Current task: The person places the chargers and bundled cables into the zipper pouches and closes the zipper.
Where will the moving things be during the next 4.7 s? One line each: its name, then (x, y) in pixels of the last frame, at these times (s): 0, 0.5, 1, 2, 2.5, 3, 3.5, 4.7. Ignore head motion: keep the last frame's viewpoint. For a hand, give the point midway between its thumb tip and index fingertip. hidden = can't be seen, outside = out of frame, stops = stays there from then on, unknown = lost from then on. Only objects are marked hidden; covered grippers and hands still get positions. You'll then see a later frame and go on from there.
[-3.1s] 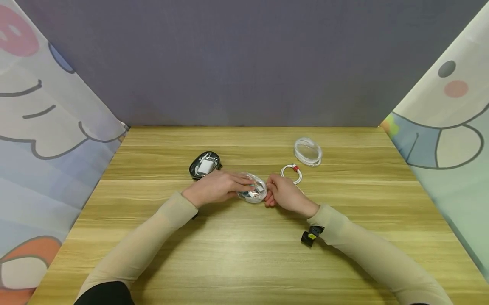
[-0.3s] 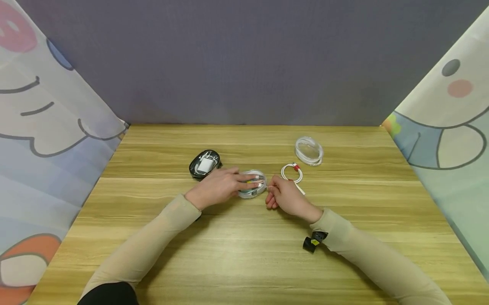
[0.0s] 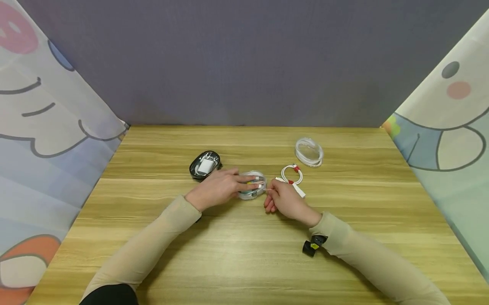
clear zipper pouch with multicolored cables: (251, 186) (252, 186) (252, 185) (251, 170) (251, 169) (251, 168) (250, 165) hidden
left hand: (248, 193) (248, 193) (248, 191) (249, 177) (250, 175) (250, 175) (249, 171) (271, 169)
right hand: (266, 197) (267, 197) (273, 187) (310, 157) (313, 155) (311, 158) (313, 157) (318, 156)

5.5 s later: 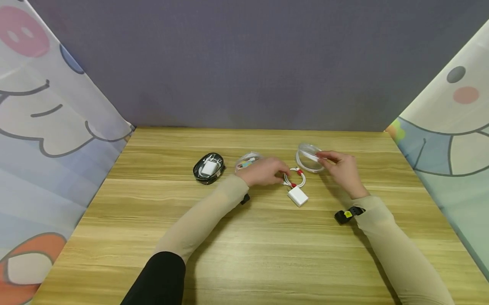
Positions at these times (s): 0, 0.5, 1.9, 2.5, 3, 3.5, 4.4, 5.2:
clear zipper pouch with white trim: (309, 158) (309, 158) (307, 162) (304, 165) stops
coiled white cable with red ties: (295, 178) (295, 176) (298, 170) (303, 170) (302, 171) stops
left hand: (288, 182) (288, 186) (295, 177) (299, 174) (301, 180) (299, 177) (300, 179) (297, 196)

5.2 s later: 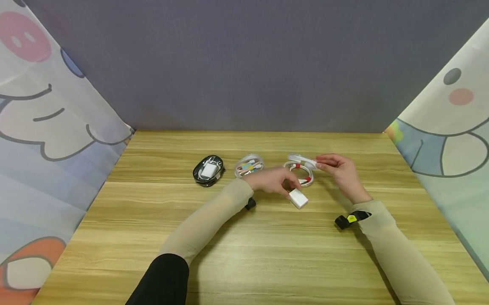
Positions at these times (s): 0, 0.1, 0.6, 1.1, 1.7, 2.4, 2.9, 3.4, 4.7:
white charger block: (298, 198) (298, 198) (297, 199) (298, 190) (296, 173) stops
left hand: (297, 199) (296, 199) (296, 200) (297, 191) (297, 174) (298, 171) (287, 160) (289, 162) (294, 175)
right hand: (320, 161) (320, 162) (319, 163) (319, 164) (319, 162) (318, 162) (314, 168) (308, 179) (313, 170)

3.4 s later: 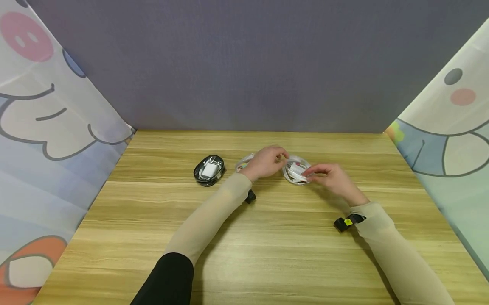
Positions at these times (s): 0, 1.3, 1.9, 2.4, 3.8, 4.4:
left hand: (290, 162) (295, 174) (295, 174) (296, 175) (301, 180) (302, 180)
right hand: (308, 179) (313, 170) (313, 169) (314, 170) (318, 177) (318, 185)

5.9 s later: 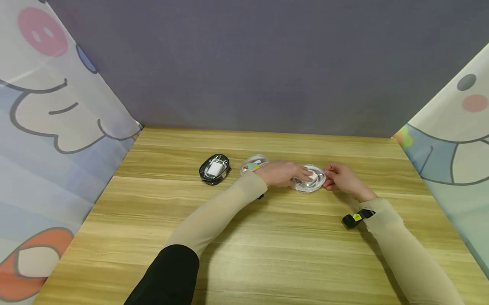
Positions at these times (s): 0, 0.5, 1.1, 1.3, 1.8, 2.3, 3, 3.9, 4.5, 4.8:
right hand: (328, 175) (331, 179) (329, 186) (329, 187) (328, 183) (324, 179) (327, 185) (328, 192) (329, 187) (328, 181)

